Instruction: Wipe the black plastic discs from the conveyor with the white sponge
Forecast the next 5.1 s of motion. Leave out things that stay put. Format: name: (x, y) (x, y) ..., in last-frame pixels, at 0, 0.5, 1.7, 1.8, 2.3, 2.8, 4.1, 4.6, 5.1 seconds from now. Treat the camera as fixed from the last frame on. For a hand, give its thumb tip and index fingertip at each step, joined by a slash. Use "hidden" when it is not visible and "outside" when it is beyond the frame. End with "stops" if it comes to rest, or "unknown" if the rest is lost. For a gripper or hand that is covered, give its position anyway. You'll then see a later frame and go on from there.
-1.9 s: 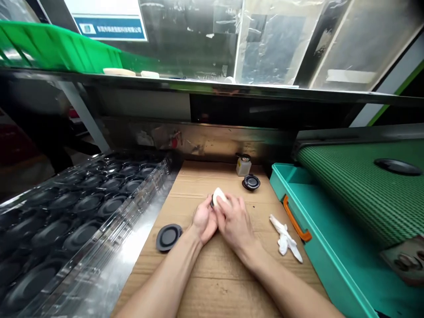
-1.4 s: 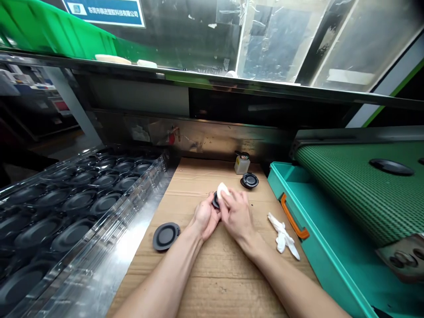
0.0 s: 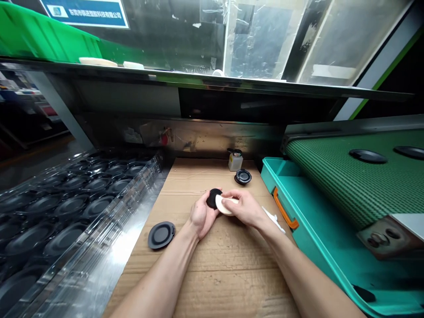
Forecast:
white half-round sponge: (225, 205) (216, 190) (226, 188) (226, 193) (222, 196) (238, 183) (234, 198) (227, 204) (236, 206)
black plastic disc: (214, 199) (213, 197) (217, 198) (217, 196) (219, 198) (220, 198) (220, 201) (181, 188) (208, 197)
left hand: (211, 190)/(219, 188) (211, 191)/(220, 187) (208, 190)/(218, 187) (209, 189)/(220, 187) (212, 190)/(219, 190) (211, 190)/(220, 189) (231, 209)/(207, 175) (173, 180)/(180, 173) (199, 188)/(209, 181)
right hand: (220, 201)/(217, 199) (219, 193)/(219, 188) (226, 191)/(225, 186) (228, 189)/(226, 185) (226, 195)/(224, 190) (238, 183)/(239, 176) (229, 196)/(229, 192) (231, 201)/(230, 201) (247, 211)/(244, 205)

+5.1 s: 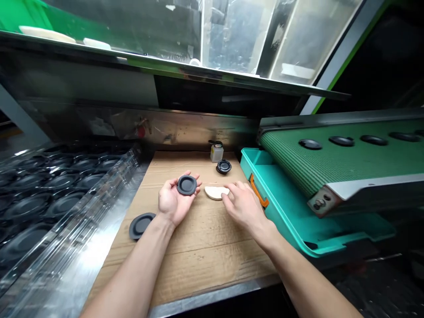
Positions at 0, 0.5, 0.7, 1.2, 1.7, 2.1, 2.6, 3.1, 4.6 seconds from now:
white half-round sponge: (215, 192) (215, 192) (215, 192) (215, 192) (215, 192) (215, 192) (215, 192) hidden (207, 185)
black plastic disc: (187, 185) (196, 193) (160, 208) (132, 228) (138, 227) (144, 227) stops
black plastic disc: (310, 144) (310, 144) (310, 144) (310, 144) (310, 144) (310, 144) (310, 144) (282, 136) (196, 185)
left hand: (178, 179)/(189, 172) (192, 179)/(199, 185) (172, 206)/(170, 204) (146, 226)/(136, 207) (153, 220)/(146, 212) (155, 239)/(159, 212) (255, 154)/(247, 146) (287, 143)/(281, 134) (191, 178)/(200, 176)
right hand: (224, 195)/(222, 191) (225, 204)/(221, 203) (214, 200)/(212, 189) (214, 199)/(212, 193) (215, 198)/(214, 193) (214, 196)/(213, 192) (206, 197)/(205, 189) (216, 185)/(216, 177) (204, 191)/(205, 180)

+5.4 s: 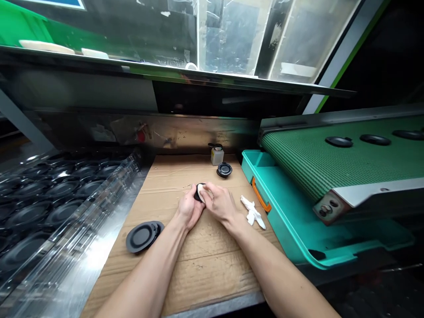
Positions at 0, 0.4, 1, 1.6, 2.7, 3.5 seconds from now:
white half-round sponge: (201, 191) (207, 183) (210, 180) (208, 192) (208, 183) (214, 183)
right hand: (204, 192)/(204, 192) (206, 189)/(207, 189) (206, 186)/(207, 187) (208, 190)/(210, 190) (207, 185)/(208, 186) (213, 186)/(214, 184)

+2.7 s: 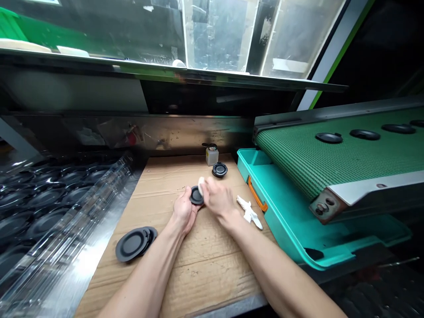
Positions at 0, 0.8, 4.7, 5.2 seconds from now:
white half-round sponge: (201, 185) (208, 185) (215, 191) (215, 191)
red air blow gun: hidden hidden (413, 275) (352, 256)
right hand: (200, 188)/(202, 188) (207, 188)/(208, 186) (415, 265)/(390, 260) (359, 312)/(358, 305)

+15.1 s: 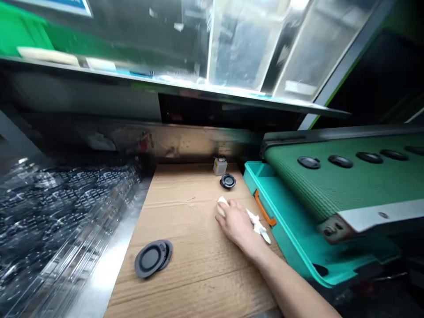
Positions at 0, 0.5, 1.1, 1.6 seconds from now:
white half-round sponge: (222, 205) hidden hidden (202, 209)
black plastic disc: (309, 163) (309, 163) (222, 196) (201, 204)

